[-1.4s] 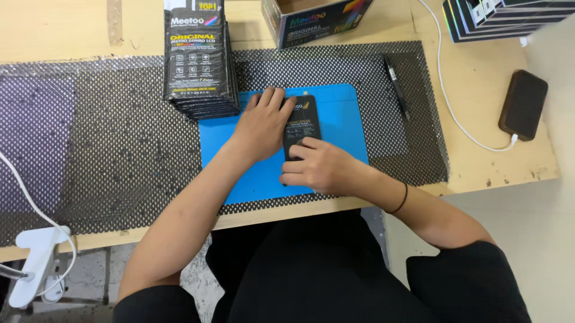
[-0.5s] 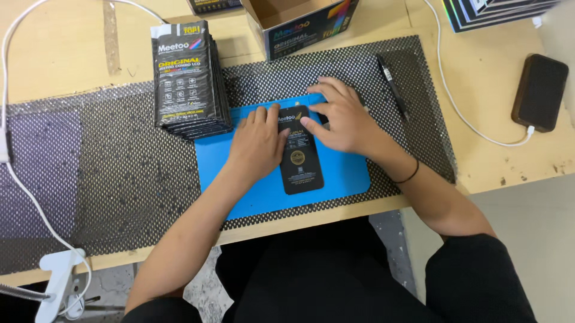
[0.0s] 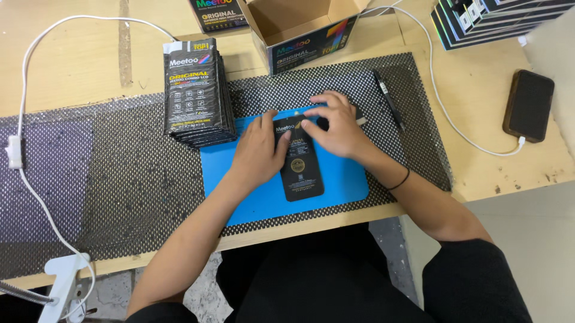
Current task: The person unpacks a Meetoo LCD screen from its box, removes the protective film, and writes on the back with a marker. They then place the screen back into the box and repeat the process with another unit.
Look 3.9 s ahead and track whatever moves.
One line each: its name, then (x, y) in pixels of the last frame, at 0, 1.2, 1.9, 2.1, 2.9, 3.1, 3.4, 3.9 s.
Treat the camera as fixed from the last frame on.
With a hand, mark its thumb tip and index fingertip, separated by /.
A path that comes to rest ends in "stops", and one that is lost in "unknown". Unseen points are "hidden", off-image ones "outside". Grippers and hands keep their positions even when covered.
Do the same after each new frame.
phone LCD screen with flex cable: (298, 159) (298, 93) (312, 82) (311, 82) (308, 82) (314, 80) (356, 44) (368, 38)
left hand: (289, 134)/(276, 112) (307, 146)/(292, 128) (315, 154)/(323, 147) (307, 152)/(322, 152) (315, 150)/(315, 141) (321, 148)/(319, 135) (329, 161)/(336, 147) (344, 186)/(345, 179)
right hand: (305, 125)/(306, 117) (315, 138)/(313, 143) (329, 122)/(322, 129) (327, 121)/(320, 128) (320, 129)/(316, 135) (320, 128)/(317, 132) (356, 98)/(351, 102) (371, 73)/(362, 80)

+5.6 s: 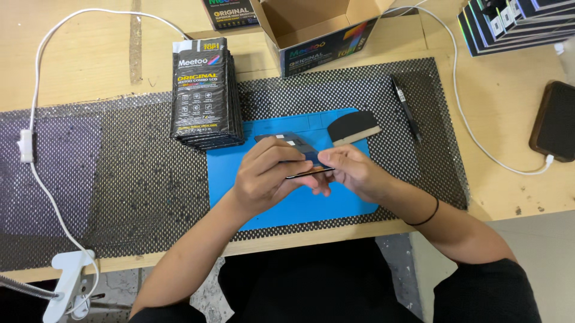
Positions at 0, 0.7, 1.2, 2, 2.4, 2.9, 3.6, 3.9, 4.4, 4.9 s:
phone LCD screen with flex cable: (297, 151) (312, 99) (289, 151) (305, 170) (304, 172) (301, 177) stops
black marker pen: (405, 108) (405, 108) (405, 108) (400, 106) (383, 128) (322, 156) (323, 148) (327, 146) (329, 146) (331, 145)
left hand: (317, 175)/(312, 165) (282, 150)/(260, 103) (280, 127)/(260, 101) (278, 150)/(268, 142) (277, 153)/(267, 145) (281, 155)/(267, 145) stops
right hand: (318, 155)/(321, 180) (322, 145)/(317, 145) (321, 179)/(299, 155) (403, 121)/(410, 105) (350, 129)/(351, 124) (291, 162)/(306, 162) (295, 152)/(309, 159) stops

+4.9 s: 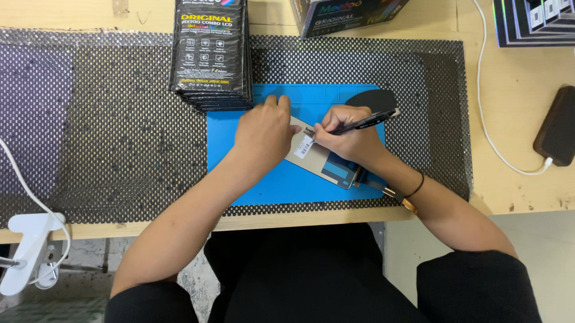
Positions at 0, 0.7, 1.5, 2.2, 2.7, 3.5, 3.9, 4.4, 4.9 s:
phone LCD screen with flex cable: (312, 153) (312, 153) (316, 152) (370, 66) (361, 80) (373, 95) (371, 99) (466, 47) (466, 44)
black marker pen: (360, 123) (358, 126) (377, 117) stops
black Meetoo padded pouch: (208, 38) (208, 38) (208, 38) (208, 38) (208, 38) (208, 38) (214, 25) (353, 88) (364, 102)
left hand: (294, 128)/(279, 114) (295, 129)/(279, 114) (293, 176)/(288, 122) (350, 174)/(339, 80) (345, 136)/(355, 95) (301, 78)/(272, 36) (247, 64)/(213, 43) (332, 141)/(342, 89) (337, 144)/(356, 98)
right hand: (313, 123)/(326, 133) (314, 124)/(328, 134) (324, 141)/(329, 129) (383, 70)/(380, 58) (368, 86)/(369, 66) (375, 81)/(422, 40) (372, 84)/(419, 42) (501, 29)/(539, 38) (492, 25)/(540, 29)

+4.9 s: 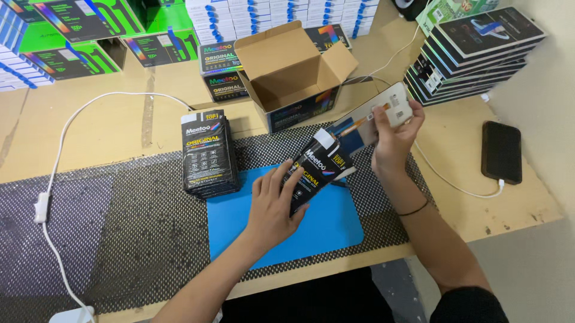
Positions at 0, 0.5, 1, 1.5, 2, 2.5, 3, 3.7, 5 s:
black Meetoo padded pouch: (313, 170) (298, 160) (290, 113) (290, 114) stops
black Meetoo padded pouch: (206, 150) (206, 150) (206, 150) (206, 150) (206, 150) (203, 138) (197, 140) (296, 177) (202, 146)
open Meetoo cardboard box: (295, 88) (295, 88) (295, 88) (295, 88) (297, 106) (289, 110) stops
left hand: (305, 205)/(303, 169) (307, 197)/(279, 155) (268, 140)/(270, 130) (300, 107)/(301, 100) (296, 136)/(295, 125) (221, 142)/(195, 131) (220, 156)/(184, 130) (287, 195)/(302, 172) (243, 161)/(235, 135)
right hand: (378, 106)/(411, 102) (316, 153)/(321, 135) (351, 140)/(356, 121) (344, 141)/(342, 125) (348, 135)/(345, 123) (321, 146)/(329, 111) (319, 147)/(331, 113) (318, 164)/(320, 163) (326, 144)/(324, 150)

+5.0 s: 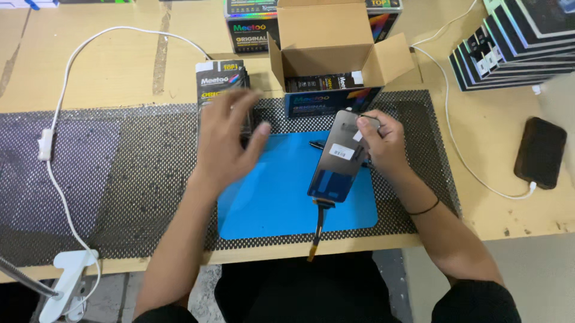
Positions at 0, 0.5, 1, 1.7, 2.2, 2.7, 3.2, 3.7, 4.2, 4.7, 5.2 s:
phone LCD screen with flex cable: (341, 156) (301, 119) (322, 110) (332, 127) (334, 129) (331, 128) (332, 122) (361, 93) (375, 77) (355, 88) (346, 95)
left hand: (270, 126)/(264, 94) (303, 144)/(301, 127) (329, 176)/(328, 172) (325, 186)/(340, 183) (324, 184)/(343, 180) (337, 189)/(339, 176) (336, 186)/(338, 177) (332, 187)/(340, 172) (343, 201)/(346, 189) (349, 226)/(349, 224) (346, 221)/(343, 218)
right hand: (360, 119)/(355, 124) (324, 169)/(320, 159) (343, 160)/(335, 145) (355, 176)/(337, 137) (351, 175)/(329, 129) (345, 185)/(330, 137) (342, 181)/(335, 136) (362, 149)/(368, 112) (384, 121)/(388, 94) (364, 134)/(368, 105) (354, 140)/(357, 111)

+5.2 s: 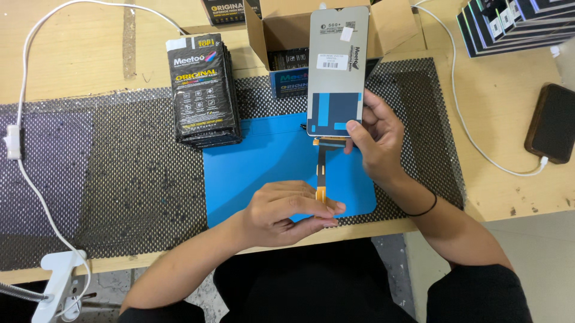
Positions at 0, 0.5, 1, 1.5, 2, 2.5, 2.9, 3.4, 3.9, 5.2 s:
phone LCD screen with flex cable: (337, 72) (307, 95) (291, 162) (316, 194) (314, 189) (296, 162) (283, 141) (306, 180) (311, 194) (304, 189)
left hand: (339, 220)/(335, 217) (333, 185)/(335, 176) (325, 202)/(327, 202) (323, 221)/(317, 201) (329, 217)/(324, 197) (296, 161)/(296, 150) (251, 120)/(249, 121) (317, 155)/(308, 146) (324, 176)/(322, 163) (318, 168)/(314, 156)
right hand: (349, 122)/(351, 88) (336, 138)/(327, 107) (351, 191)/(306, 171) (311, 201)/(314, 194) (324, 198)/(320, 193) (310, 167)/(317, 156) (317, 175)/(310, 162) (322, 165)/(323, 150) (320, 183)/(334, 179) (319, 177)/(329, 170)

